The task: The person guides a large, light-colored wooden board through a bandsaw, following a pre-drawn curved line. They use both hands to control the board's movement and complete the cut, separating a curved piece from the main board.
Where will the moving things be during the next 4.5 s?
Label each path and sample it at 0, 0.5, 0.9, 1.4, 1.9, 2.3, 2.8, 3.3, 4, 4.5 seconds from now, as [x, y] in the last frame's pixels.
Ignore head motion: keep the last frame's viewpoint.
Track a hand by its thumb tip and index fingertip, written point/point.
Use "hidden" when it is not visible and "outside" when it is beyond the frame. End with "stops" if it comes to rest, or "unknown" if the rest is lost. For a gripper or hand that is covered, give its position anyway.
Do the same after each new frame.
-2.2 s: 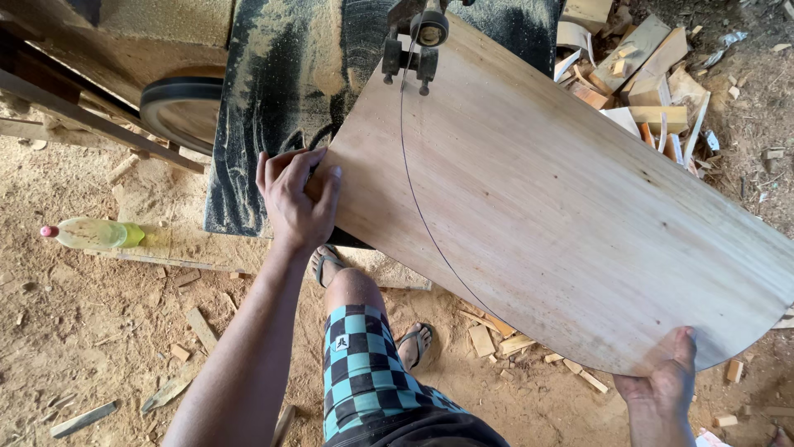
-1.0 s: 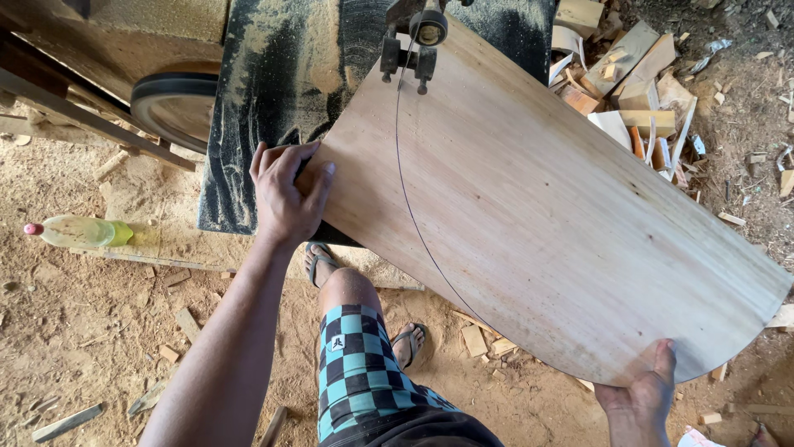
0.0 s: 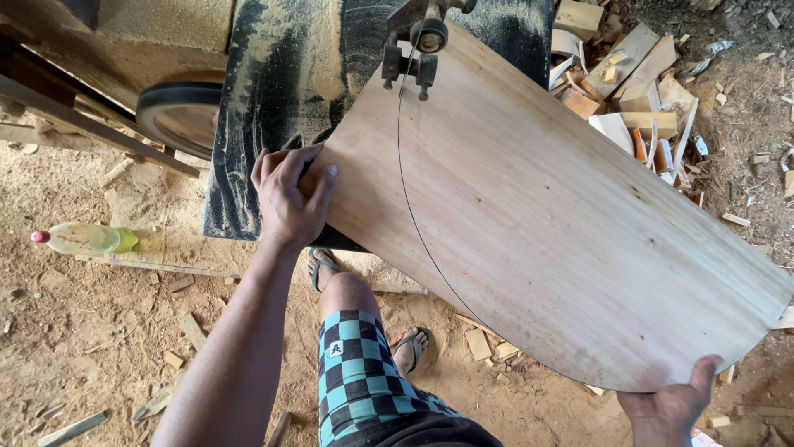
left hand: [331, 168]/[319, 148] [333, 167]/[319, 144] [331, 166]/[317, 146] [331, 168]/[316, 147] [329, 165]/[317, 145] [324, 161]/[315, 143] [324, 162]/[314, 147] [325, 159]/[315, 145] stops
right hand: [715, 357]/[678, 338] [691, 343]/[664, 329] [691, 332]/[668, 329] [688, 329]/[665, 319] [685, 342]/[660, 335] [685, 340]/[664, 334] [687, 334]/[665, 328] [686, 336]/[665, 329] [684, 344]/[661, 333] [679, 349]/[657, 338]

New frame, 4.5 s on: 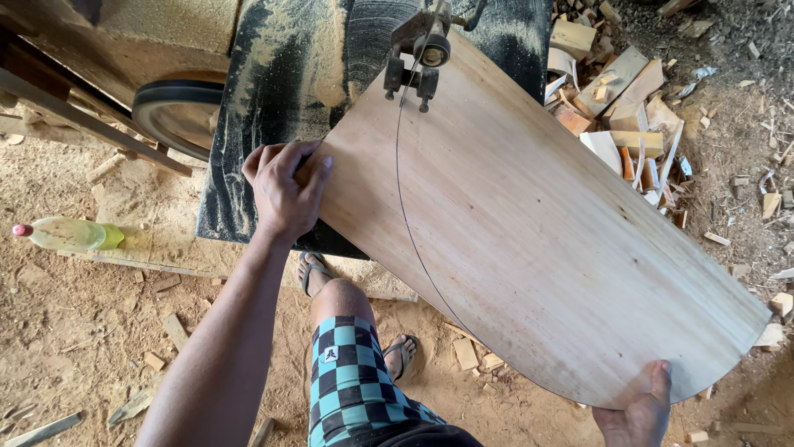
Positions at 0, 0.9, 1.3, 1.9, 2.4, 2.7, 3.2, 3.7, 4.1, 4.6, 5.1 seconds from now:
left hand: [327, 159]/[315, 144] [325, 154]/[316, 139] [330, 155]/[318, 136] [329, 149]/[316, 132] [331, 143]/[319, 130] [331, 141]/[319, 127] [330, 140]/[319, 126] [332, 158]/[295, 135] [340, 164]/[293, 136] stops
right hand: [666, 363]/[644, 351] [663, 365]/[643, 359] [662, 366]/[639, 359] [658, 372]/[632, 358] [655, 371]/[629, 362] [656, 372]/[629, 363] [690, 392]/[658, 361] [681, 373]/[657, 349] [676, 364]/[653, 351] [677, 357]/[653, 349] [675, 357]/[653, 348]

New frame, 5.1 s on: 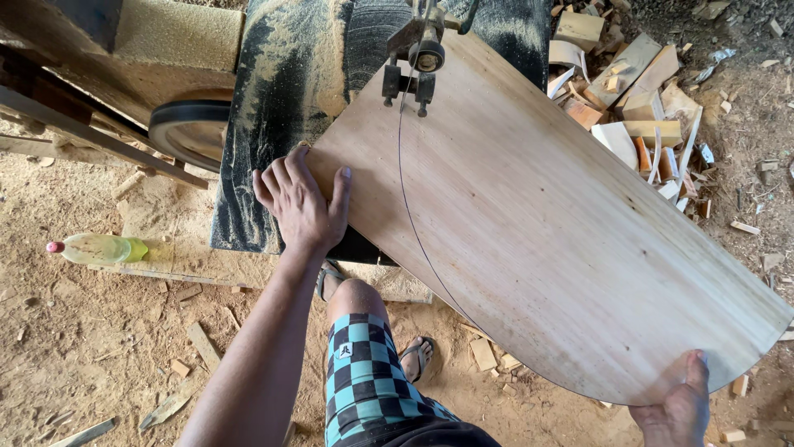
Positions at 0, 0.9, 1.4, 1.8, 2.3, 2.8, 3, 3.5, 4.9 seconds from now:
left hand: [345, 169]/[298, 145] [345, 166]/[300, 145] [346, 163]/[300, 140] [346, 162]/[300, 141] [345, 158]/[302, 136] [345, 154]/[299, 129] [346, 154]/[299, 128] [346, 150]/[300, 125] [346, 146]/[301, 119]
right hand: [699, 352]/[676, 344] [699, 354]/[674, 345] [695, 354]/[666, 343] [692, 362]/[672, 354] [689, 366]/[669, 363] [688, 366]/[668, 358] [688, 369]/[665, 359] [684, 369]/[663, 363] [687, 360]/[664, 351]

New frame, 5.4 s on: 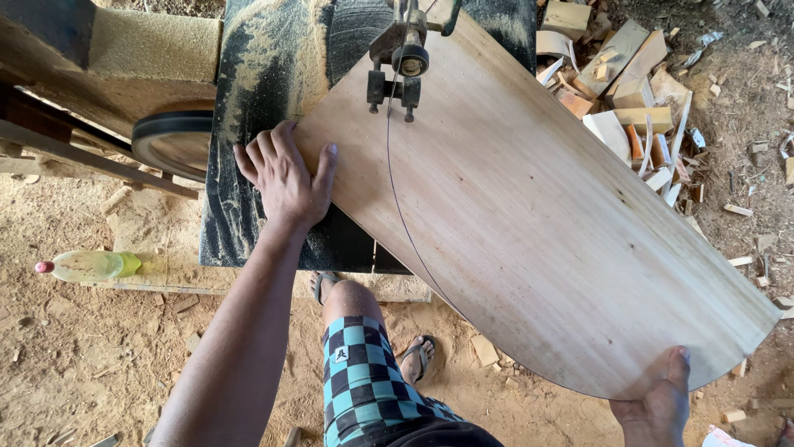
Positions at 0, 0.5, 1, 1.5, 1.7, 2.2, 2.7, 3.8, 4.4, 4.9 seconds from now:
left hand: [331, 147]/[286, 122] [332, 144]/[286, 118] [332, 141]/[286, 118] [338, 142]/[286, 118] [335, 143]/[288, 120] [338, 138]/[288, 113] [337, 136]/[289, 108] [326, 123]/[266, 104] [339, 175]/[297, 155] [344, 173]/[298, 153]
right hand: [685, 349]/[661, 346] [682, 354]/[658, 349] [707, 370]/[675, 354] [707, 346]/[677, 337] [705, 349]/[670, 341] [703, 360]/[674, 353] [697, 362]/[664, 352] [694, 369]/[668, 362] [691, 366]/[663, 354] [693, 366]/[672, 364]

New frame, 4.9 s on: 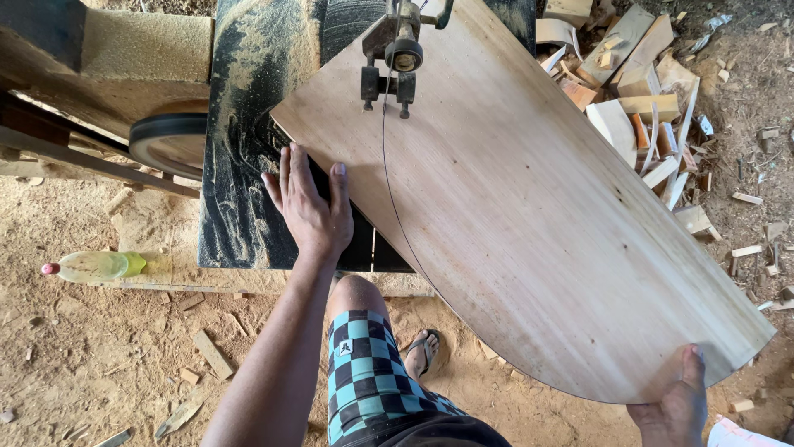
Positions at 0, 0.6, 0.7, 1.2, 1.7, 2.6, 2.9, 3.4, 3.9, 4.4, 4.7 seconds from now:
left hand: [339, 165]/[292, 146] [339, 162]/[293, 142] [339, 161]/[293, 140] [338, 160]/[292, 141] [336, 156]/[291, 135] [337, 151]/[290, 128] [337, 148]/[293, 127] [338, 144]/[294, 123] [338, 142]/[295, 118] stops
right hand: [696, 351]/[675, 349] [696, 343]/[672, 339] [698, 344]/[673, 340] [699, 342]/[672, 332] [691, 346]/[664, 334] [689, 351]/[662, 342] [689, 358]/[663, 350] [688, 358]/[661, 347] [682, 363]/[657, 360] [691, 371]/[657, 352] [703, 358]/[676, 343]

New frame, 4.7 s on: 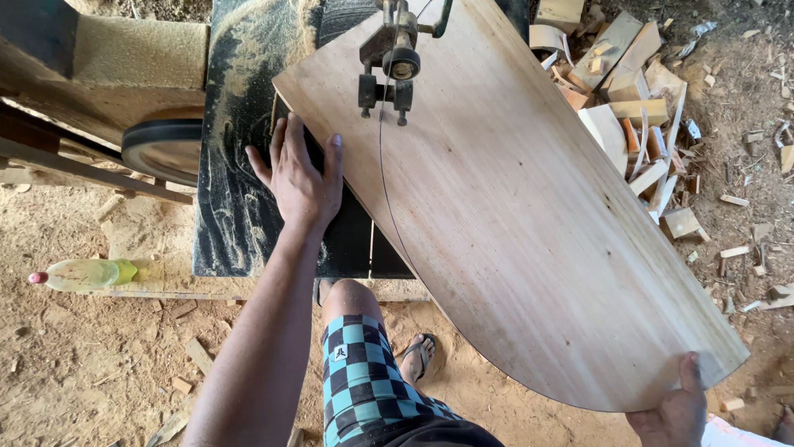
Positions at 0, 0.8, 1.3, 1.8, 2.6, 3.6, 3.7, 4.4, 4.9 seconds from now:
left hand: [335, 139]/[291, 115] [335, 134]/[294, 109] [349, 169]/[322, 144] [352, 167]/[325, 143] [353, 164]/[326, 139] [354, 162]/[326, 136] [354, 160]/[326, 135] [354, 157]/[328, 133] [353, 156]/[330, 130]

